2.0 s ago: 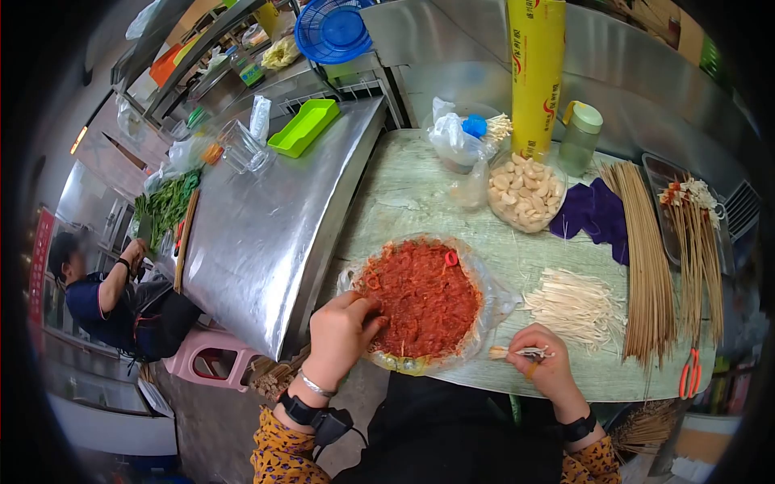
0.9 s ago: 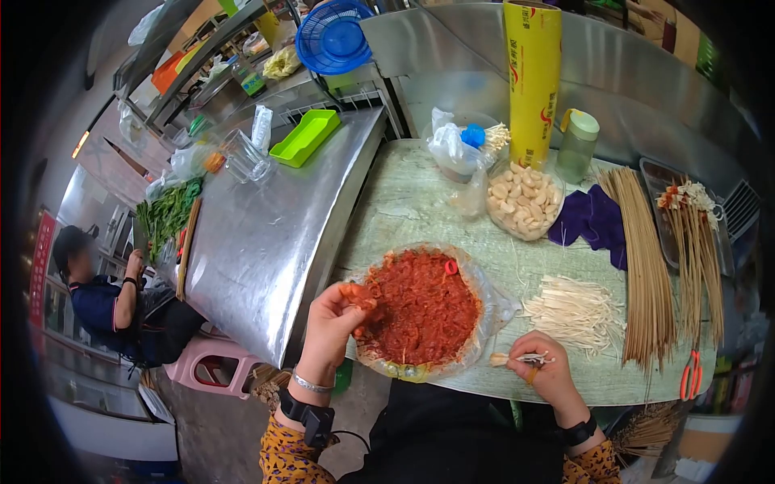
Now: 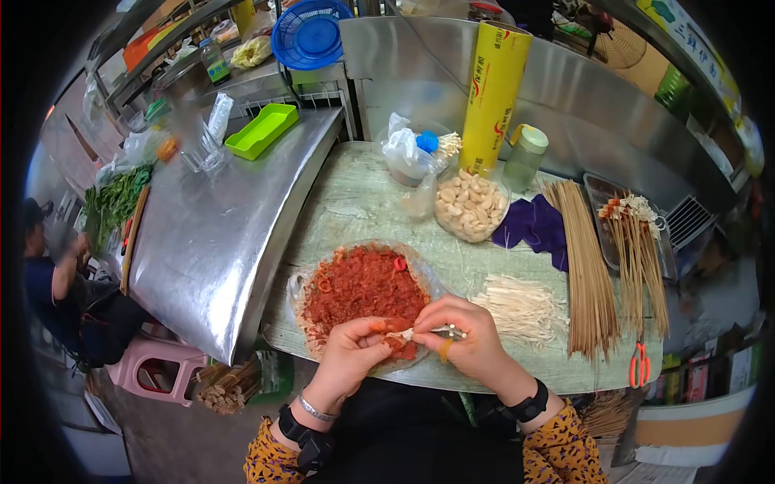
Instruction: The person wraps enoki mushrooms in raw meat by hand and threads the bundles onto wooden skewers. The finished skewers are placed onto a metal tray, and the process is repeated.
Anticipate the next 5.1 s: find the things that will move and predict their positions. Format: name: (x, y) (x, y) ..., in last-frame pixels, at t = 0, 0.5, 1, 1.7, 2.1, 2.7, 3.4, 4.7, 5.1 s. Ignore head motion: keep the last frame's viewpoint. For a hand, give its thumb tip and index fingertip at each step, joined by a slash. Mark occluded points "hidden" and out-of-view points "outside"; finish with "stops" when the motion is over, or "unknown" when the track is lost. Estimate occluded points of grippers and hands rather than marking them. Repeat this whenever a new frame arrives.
small bunch of enoki mushrooms: (414, 333) (421, 314) (422, 312) (395, 287) (403, 300) (420, 304) (410, 298) (385, 279) (424, 257)
slice of red raw meat: (395, 332) (401, 322) (407, 320) (382, 299) (386, 306) (396, 310) (393, 311) (375, 301) (408, 278)
pair of wooden skewers: hidden hidden (605, 262) (503, 303) (560, 319) (530, 288) (539, 287) (465, 402) (525, 328)
left hand: (394, 342)/(402, 325) (391, 325)/(397, 312) (398, 325)/(404, 306) (374, 307)/(379, 292) (383, 317)/(387, 299) (392, 321)/(399, 302) (388, 317)/(399, 300) (369, 309)/(376, 288) (341, 306)/(341, 274)
right hand: (420, 339)/(425, 331) (567, 265)/(572, 255) (599, 270)/(601, 269) (491, 313)/(481, 306) (477, 320)/(457, 326) (512, 278)/(492, 285) (502, 277)/(484, 286) (414, 349)/(404, 330) (526, 329)/(513, 321)

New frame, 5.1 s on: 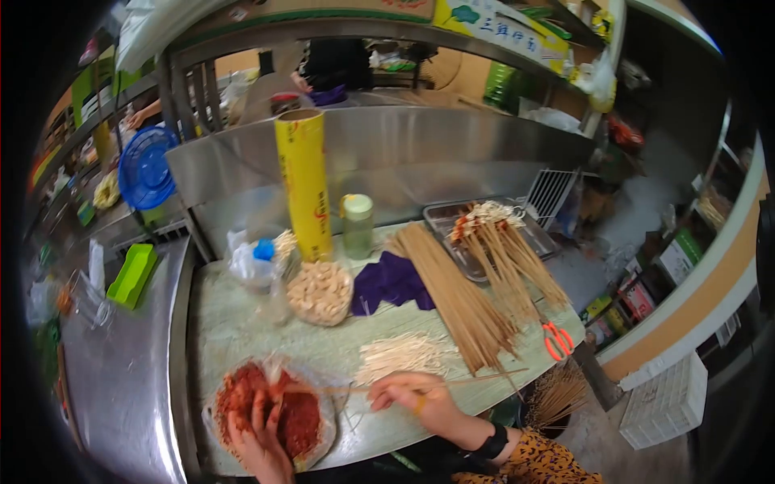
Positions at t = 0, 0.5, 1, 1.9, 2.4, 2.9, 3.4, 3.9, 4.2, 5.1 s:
small bunch of enoki mushrooms: (274, 370) (477, 212) (460, 219) (460, 219) hidden hidden hidden hidden hidden hidden
slice of red raw meat: (272, 390) (473, 221) (455, 227) (455, 227) hidden hidden hidden hidden hidden hidden
pair of wooden skewers: (394, 387) (501, 267) (489, 275) (489, 275) hidden hidden hidden hidden hidden hidden
left hand: (241, 426)/(231, 399) (253, 421)/(236, 398) (250, 422)/(237, 404) (253, 423)/(249, 409) (253, 425)/(247, 409) (270, 422)/(263, 401) (259, 420)/(256, 404) (258, 424)/(253, 407) (257, 427)/(255, 410) (255, 423)/(251, 405)
right hand: (392, 389)/(378, 387) (502, 235)/(498, 232) (435, 278)/(429, 279) (379, 342)/(373, 333) (379, 340)/(378, 337) (374, 345)/(370, 340) (373, 332)/(368, 327) (378, 332)/(370, 326) (373, 333)/(370, 328) (379, 338)/(385, 324)

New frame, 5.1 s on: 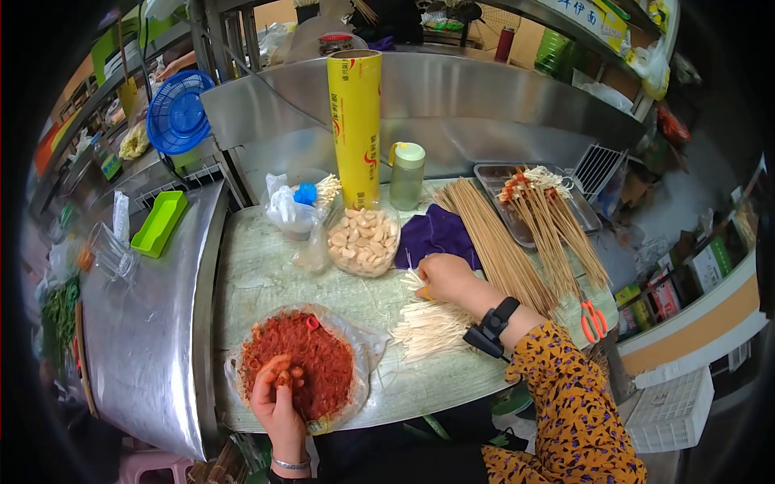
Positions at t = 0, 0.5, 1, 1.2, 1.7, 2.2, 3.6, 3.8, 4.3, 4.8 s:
small bunch of enoki mushrooms: hidden hidden hidden hidden hidden hidden (422, 277) (417, 277) (414, 280) (416, 297)
right hand: (421, 295)/(429, 281) (423, 458)/(423, 452) outside/(471, 483) outside outside (427, 447)/(432, 452) (422, 273)/(422, 267) (422, 275)/(423, 270) (420, 280)/(417, 274) (424, 294)/(419, 293)

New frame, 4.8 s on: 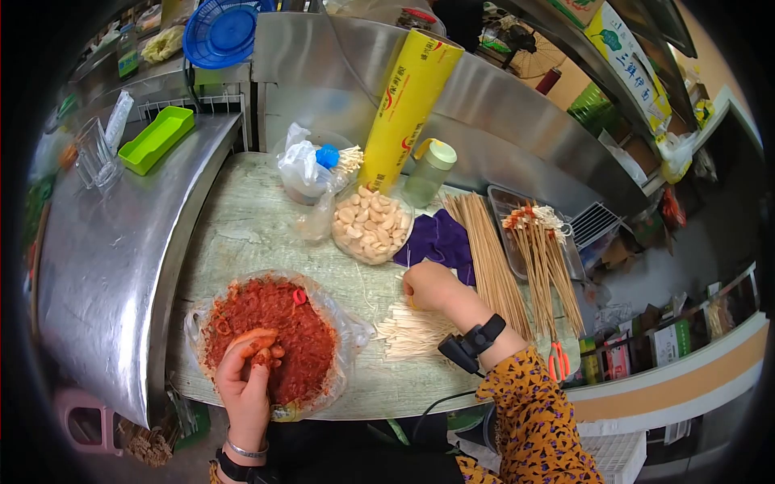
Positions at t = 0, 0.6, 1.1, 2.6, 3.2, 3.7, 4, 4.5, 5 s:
small bunch of enoki mushrooms: (409, 296) (437, 284) (490, 303) (392, 381) (389, 386) stops
slice of red raw meat: hidden hidden hidden hidden hidden hidden (337, 337) (291, 334) (281, 355)
left hand: (263, 360)/(264, 342) (261, 359)/(263, 342) (270, 361)/(270, 343) (326, 392)/(331, 372) (248, 352)/(247, 342) (320, 344)/(329, 330) (330, 353)/(336, 346) (291, 340)/(300, 325) (280, 354)/(288, 343)
right hand: (419, 296)/(413, 294) (442, 281)/(436, 278) (499, 298)/(498, 291) (390, 388)/(391, 380) (385, 391)/(388, 385) stops

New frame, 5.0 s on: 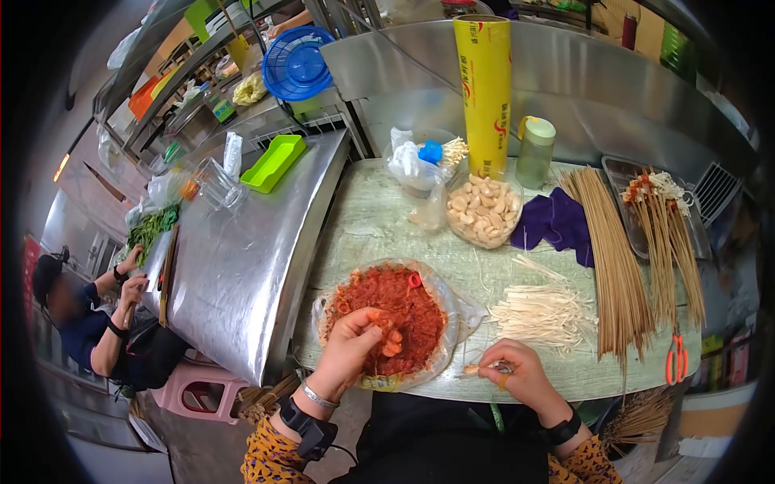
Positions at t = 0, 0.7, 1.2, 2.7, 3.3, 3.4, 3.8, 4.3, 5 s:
small bunch of enoki mushrooms: (487, 369) (423, 352) (438, 328) (411, 297) (435, 320) (435, 320) (435, 314) (414, 303) (412, 300)
slice of red raw meat: (385, 329) (399, 344) (417, 336) (398, 315) (417, 327) (417, 329) (419, 329) (406, 322) (404, 322)
pair of wooden skewers: hidden hidden hidden (524, 305) (528, 305) (533, 300) (545, 298) (521, 325) (520, 328)
left hand: (384, 328)/(393, 319) (400, 343)/(412, 336) (403, 345)/(410, 332) (378, 328)/(382, 311) (399, 338)/(403, 320) (398, 339)/(402, 321) (399, 338)/(404, 317) (378, 329)/(383, 311) (374, 331)/(382, 314)
right hand: (484, 373)/(486, 367) (435, 360)/(436, 351) (533, 296)/(535, 283) (487, 326)/(487, 321) (508, 294)/(486, 303) (504, 290)/(483, 302) (500, 292)/(484, 303) (504, 312)/(486, 316) (493, 319)/(476, 321)

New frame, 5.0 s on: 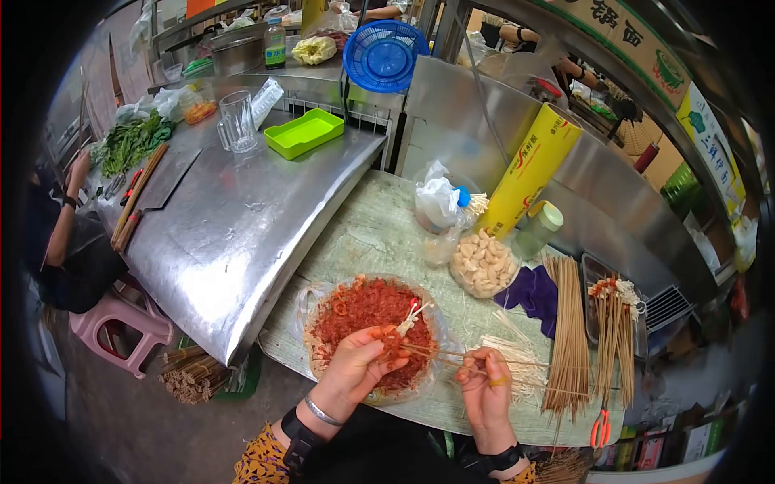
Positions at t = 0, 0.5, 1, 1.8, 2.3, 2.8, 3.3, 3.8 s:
small bunch of enoki mushrooms: (408, 322) (401, 313) (398, 313) (406, 313) (378, 294) (605, 262) (619, 285) (619, 285)
slice of red raw meat: (392, 340) (387, 331) (390, 331) (394, 329) (368, 313) (595, 263) (611, 287) (611, 287)
pair of wooden skewers: (509, 369) (480, 412) (489, 380) (449, 401) (489, 377) (611, 344) stops
left hand: (382, 342)/(393, 328) (383, 340)/(386, 321) (382, 341)/(385, 321) (387, 345)/(386, 324) (365, 335)/(364, 313) (373, 337)/(378, 313) (369, 332)/(373, 309) (370, 338)/(377, 316)
right hand: (495, 357)/(479, 356) (464, 388)/(454, 383) (490, 369)/(472, 371) (443, 399)/(433, 386) (490, 386)/(482, 376) (629, 354)/(625, 341) (629, 322)/(622, 317) (520, 331)/(523, 322)

